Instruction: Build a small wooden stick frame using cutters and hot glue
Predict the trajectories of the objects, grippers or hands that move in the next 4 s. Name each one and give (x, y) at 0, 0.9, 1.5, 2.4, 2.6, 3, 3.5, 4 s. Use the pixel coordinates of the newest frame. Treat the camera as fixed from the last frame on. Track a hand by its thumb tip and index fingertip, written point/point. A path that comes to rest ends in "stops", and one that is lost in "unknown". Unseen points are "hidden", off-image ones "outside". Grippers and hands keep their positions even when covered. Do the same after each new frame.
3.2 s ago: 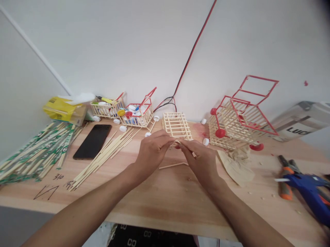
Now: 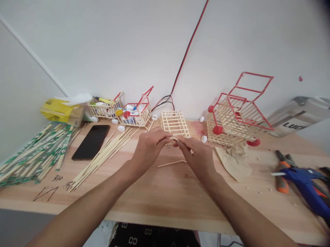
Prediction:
left hand: (172, 139)/(174, 137) (172, 139)/(175, 142) (171, 140)/(175, 141) (170, 140)/(172, 138) (170, 140)/(174, 137) (169, 140)/(169, 147) (169, 143)/(169, 150) (169, 142)/(168, 145)

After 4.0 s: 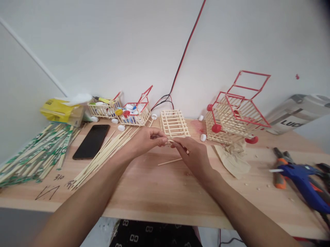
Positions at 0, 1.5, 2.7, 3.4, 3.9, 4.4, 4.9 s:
left hand: (168, 140)/(168, 143) (169, 142)/(170, 135) (171, 140)/(170, 142) (171, 141)/(172, 135) (169, 140)/(169, 145) (170, 141)/(169, 146) (169, 140)/(172, 139)

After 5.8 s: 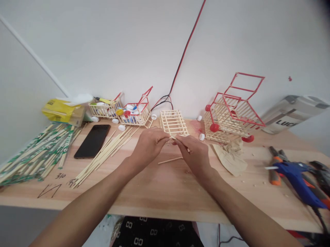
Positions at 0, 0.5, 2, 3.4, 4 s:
bent wooden stick: (172, 138) (178, 140) (180, 155) (180, 159) (186, 156)
bent wooden stick: (173, 159) (173, 159) (173, 159) (181, 164) (189, 161)
left hand: (170, 138)/(172, 144) (172, 138)/(175, 140) (173, 159)/(170, 161) (183, 163)/(187, 161) (189, 166)/(189, 160)
right hand: (177, 141)/(172, 141) (186, 143)/(183, 143) (188, 158)/(188, 160) (195, 155)/(192, 152) (198, 151)/(193, 142)

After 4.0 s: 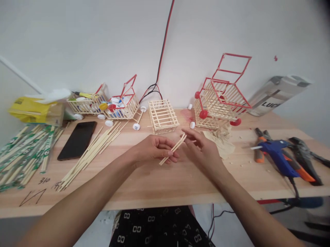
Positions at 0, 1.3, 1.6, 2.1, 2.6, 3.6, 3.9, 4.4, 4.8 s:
bent wooden stick: (175, 146) (176, 148) (175, 148) (175, 149) (173, 144) (171, 143) stops
bent wooden stick: (174, 150) (176, 151) (174, 152) (176, 152) (170, 151) (167, 149) (167, 149) (168, 149) (171, 146)
left hand: (177, 155)/(179, 150) (175, 156)/(180, 155) (176, 149)/(182, 149) (178, 153)/(181, 153) (175, 148)/(178, 150) (169, 146)/(172, 151) (170, 144)/(172, 148) (170, 146)/(171, 151) (169, 144)/(172, 147)
right hand: (187, 140)/(182, 131) (182, 141)/(185, 149) (183, 139)/(186, 147) (185, 138)/(187, 143) (177, 138)/(181, 146) (172, 137)/(176, 145) (174, 134)/(177, 142) (176, 136)/(178, 143) (177, 137)/(180, 145)

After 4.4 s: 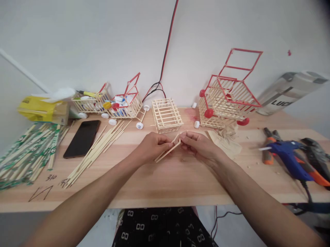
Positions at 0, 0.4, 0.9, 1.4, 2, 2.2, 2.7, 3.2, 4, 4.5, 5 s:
bent wooden stick: (172, 149) (175, 146) (174, 147) (174, 147) (172, 153) (172, 159) stops
left hand: (174, 145)/(175, 150) (173, 143)/(176, 147) (173, 145)/(176, 147) (173, 145)/(174, 148) (171, 145)/(171, 148) (167, 149)/(168, 152) (168, 146)/(170, 149) (172, 146)/(174, 147) (172, 145)/(172, 149) (174, 146)/(171, 149) (176, 146)/(174, 152)
right hand: (180, 136)/(182, 143) (181, 137)/(184, 145) (177, 139)/(179, 144) (177, 140)/(178, 145) (183, 147)/(185, 152) (183, 152)/(184, 155) (183, 144)/(180, 142) (180, 145)/(178, 145) (177, 146)/(176, 149) (176, 147)/(176, 151) (179, 148)/(178, 151)

